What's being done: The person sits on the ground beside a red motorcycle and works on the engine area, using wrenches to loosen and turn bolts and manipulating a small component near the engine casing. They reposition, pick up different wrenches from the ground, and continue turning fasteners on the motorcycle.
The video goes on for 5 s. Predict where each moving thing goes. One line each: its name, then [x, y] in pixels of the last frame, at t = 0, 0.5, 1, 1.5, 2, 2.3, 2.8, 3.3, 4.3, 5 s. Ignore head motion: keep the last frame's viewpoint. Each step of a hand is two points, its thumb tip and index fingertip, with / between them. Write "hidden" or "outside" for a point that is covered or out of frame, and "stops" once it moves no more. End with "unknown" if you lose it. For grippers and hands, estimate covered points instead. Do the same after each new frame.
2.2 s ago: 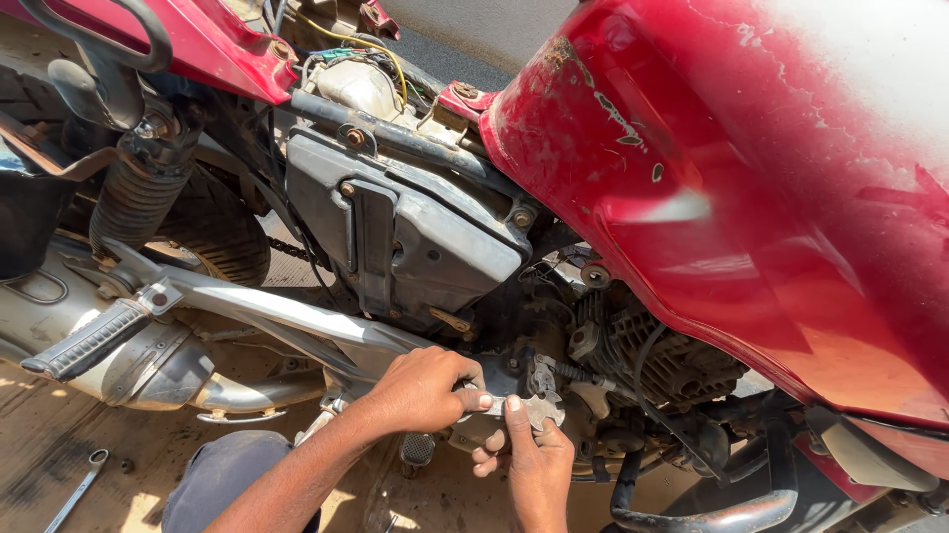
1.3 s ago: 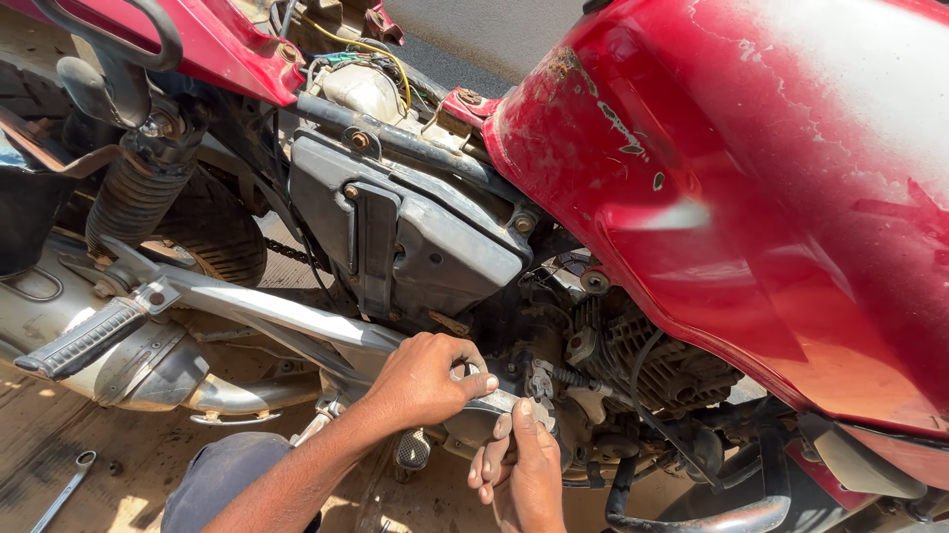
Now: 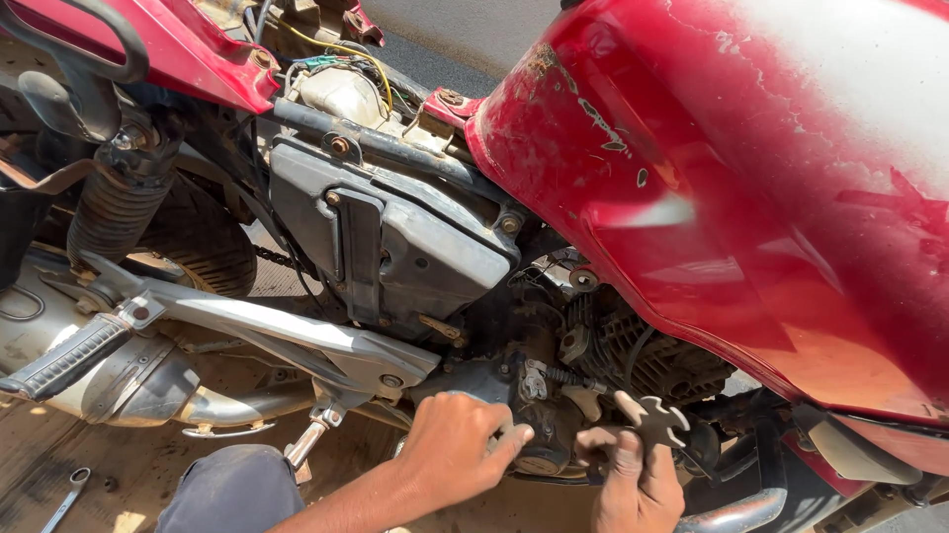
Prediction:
flat multi-jaw wrench: [652, 440] [588, 397] [574, 379] [576, 378] [577, 374] [606, 392] [587, 410] [560, 403] [587, 444] [630, 414]
left hand: [526, 437]/[493, 442] [538, 415]/[517, 386] [546, 419]/[526, 382] [554, 410]/[524, 399] [545, 408]/[534, 393] [531, 406]/[519, 381] [537, 364]/[544, 366] [539, 358]/[546, 361] [509, 341]/[509, 342] [490, 380]/[494, 374]
right hand: [622, 430]/[605, 420] [566, 405]/[573, 404] [555, 389]/[562, 377] [560, 391]/[562, 378] [560, 391]/[566, 380] [577, 395]/[577, 391] [548, 408]/[556, 406] [526, 395]/[528, 401] [562, 447]/[568, 437] [631, 437]/[641, 427]

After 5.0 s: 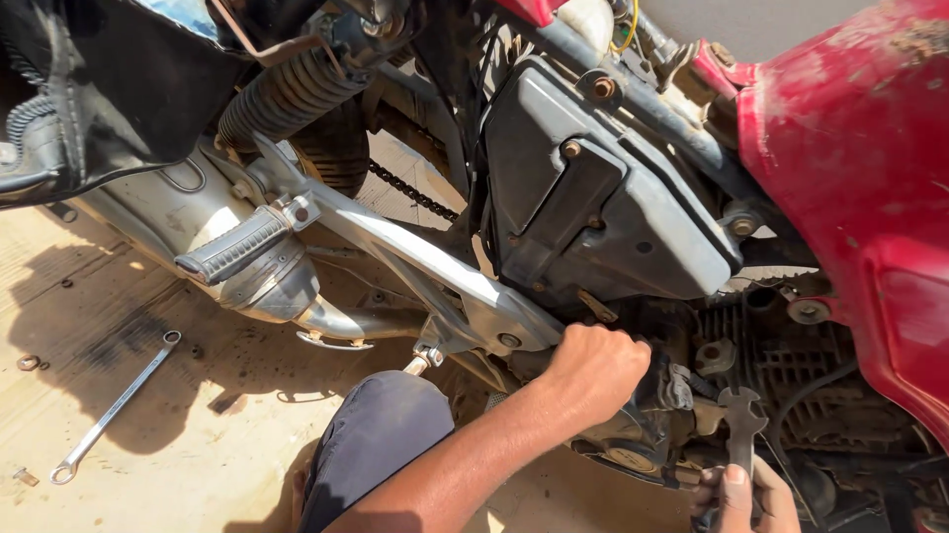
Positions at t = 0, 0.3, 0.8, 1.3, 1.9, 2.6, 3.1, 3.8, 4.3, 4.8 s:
flat multi-jaw wrench: [740, 441] [706, 445] [910, 522] [708, 442] [698, 439] [710, 438] [747, 411] [689, 406] [717, 433] [689, 381]
left hand: [615, 372]/[621, 367] [598, 382]/[605, 378] [593, 381]/[601, 379] [606, 381]/[611, 375] [653, 426]/[650, 394] [633, 400]/[644, 375] [665, 429]/[630, 429] [674, 424]/[646, 420] [664, 427]/[651, 385] [663, 420]/[661, 366]
right hand: [741, 466]/[745, 457] [730, 483]/[727, 476] [794, 501]/[774, 481] [721, 477]/[718, 463] [697, 463]/[690, 450] [684, 440]/[695, 443] [723, 417]/[725, 405] [700, 426]/[705, 401] [716, 454]/[727, 417] [686, 401]/[691, 378]

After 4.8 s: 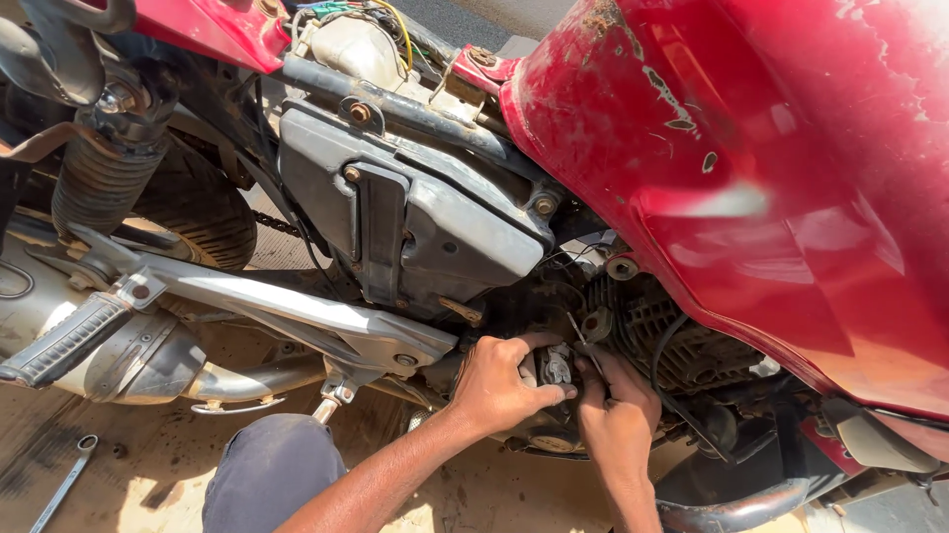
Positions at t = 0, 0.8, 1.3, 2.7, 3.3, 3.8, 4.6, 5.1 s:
flat multi-jaw wrench: [587, 349] [576, 365] [628, 375] [631, 397] [601, 361] [614, 407] [586, 430] [644, 431]
left hand: [566, 394]/[557, 342] [559, 393]/[542, 358] [575, 410]/[564, 336] [558, 389]/[538, 368] [553, 387]/[543, 374] [550, 397]/[545, 369] [547, 407]/[540, 373] [541, 379]/[531, 370]
right hand: [589, 369]/[588, 346] [600, 390]/[593, 351] [617, 387]/[621, 362] [614, 403]/[613, 406] [587, 378]/[581, 381] [592, 399]/[586, 407] [565, 431]/[570, 415] [616, 429]/[612, 428]

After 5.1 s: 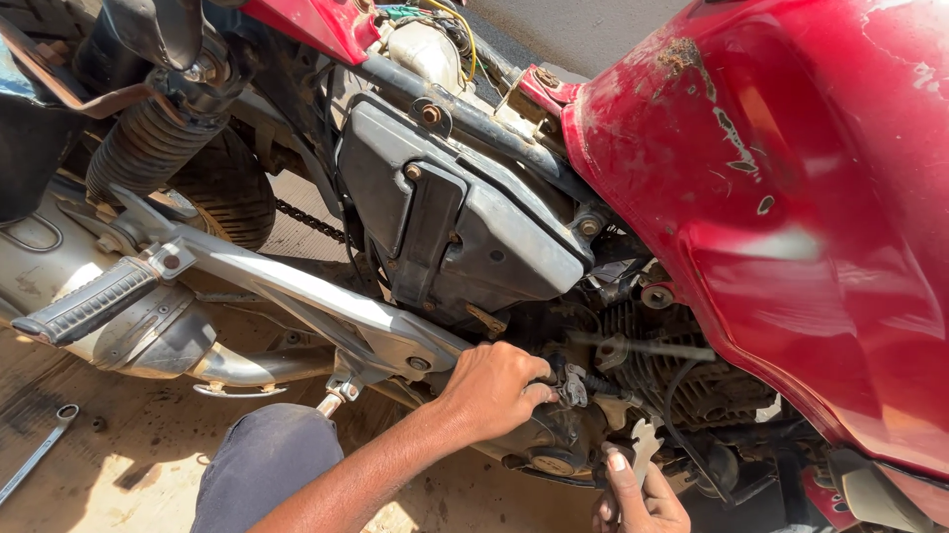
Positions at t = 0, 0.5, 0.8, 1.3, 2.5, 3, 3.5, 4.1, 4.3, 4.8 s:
flat multi-jaw wrench: [641, 459] [638, 464] [639, 467] [633, 472] [620, 449] [610, 429] [593, 405] [602, 420] [611, 414] [598, 426]
left hand: [551, 395]/[541, 385] [529, 375]/[514, 363] [550, 396]/[543, 385] [535, 380]/[537, 381] [578, 400]/[566, 394] [557, 367]/[529, 358] [568, 409]/[541, 396] [572, 400]/[540, 394] [559, 374]/[551, 373] [549, 341]/[545, 337]
right hand: [613, 454]/[608, 452] [612, 465]/[607, 460] [614, 467]/[609, 462] [607, 474]/[603, 469] [605, 466]/[601, 457] [593, 440]/[594, 416] [583, 426]/[580, 390] [594, 429]/[578, 417] [598, 425]/[587, 423] [590, 436]/[601, 412]

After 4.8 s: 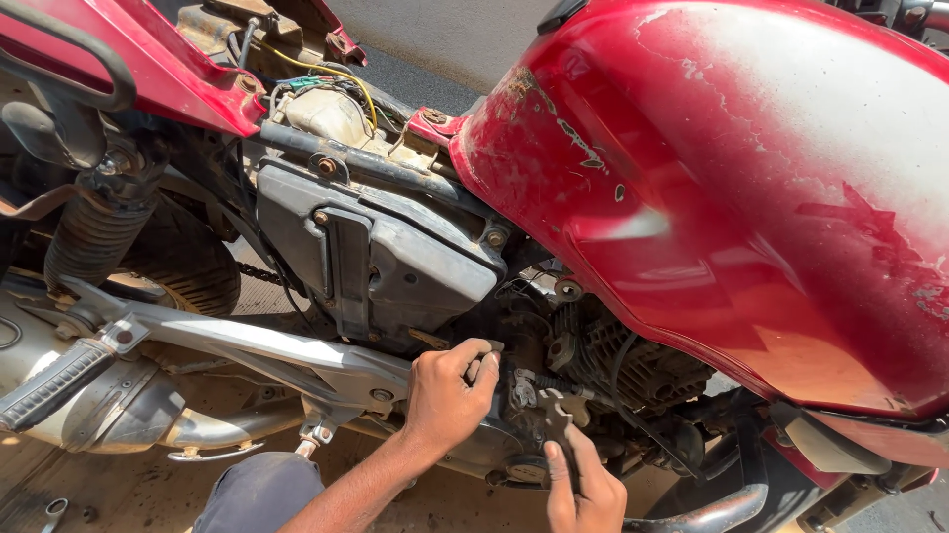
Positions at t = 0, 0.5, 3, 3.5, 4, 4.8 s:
flat multi-jaw wrench: [560, 432] [491, 510] hidden hidden hidden hidden
long silver ring spanner: [53, 515] [53, 515] [53, 515] [343, 504] [623, 493] [585, 464]
left hand: [493, 357]/[491, 355] [518, 381]/[534, 374] unknown
right hand: [553, 443]/[562, 417] [499, 524]/[504, 525] outside unknown

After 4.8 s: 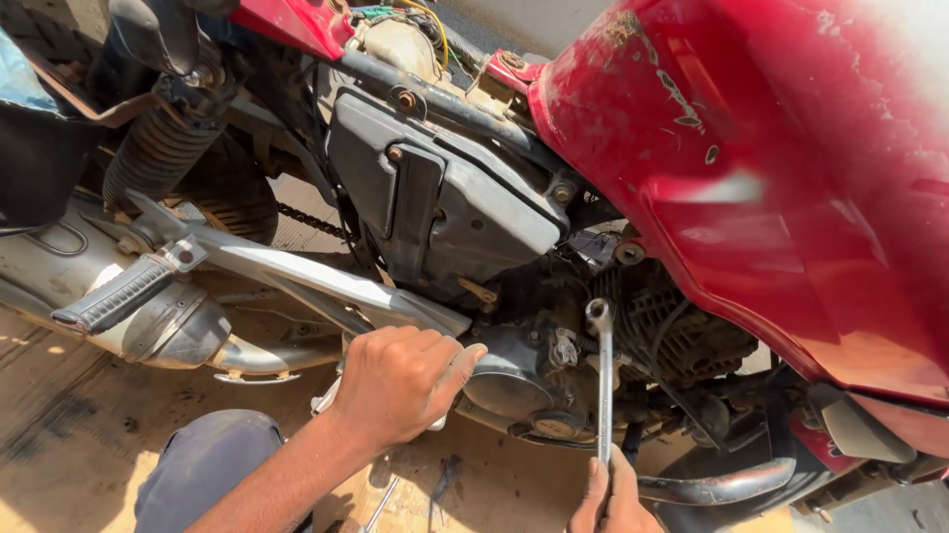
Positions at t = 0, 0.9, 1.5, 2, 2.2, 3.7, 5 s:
long silver ring spanner: [605, 415] [620, 453] [547, 420] [593, 437] [599, 435] [631, 446] [519, 427]
left hand: [474, 350]/[437, 370] [467, 337]/[431, 360] [466, 338]/[436, 358] [468, 340]/[435, 360] [472, 345]/[439, 363] [647, 464]/[630, 462] [512, 457]/[489, 466]
right hand: [597, 459]/[614, 441] [588, 482]/[589, 465] [561, 473]/[562, 463] [584, 469]/[585, 473] [599, 476]/[592, 479] unknown

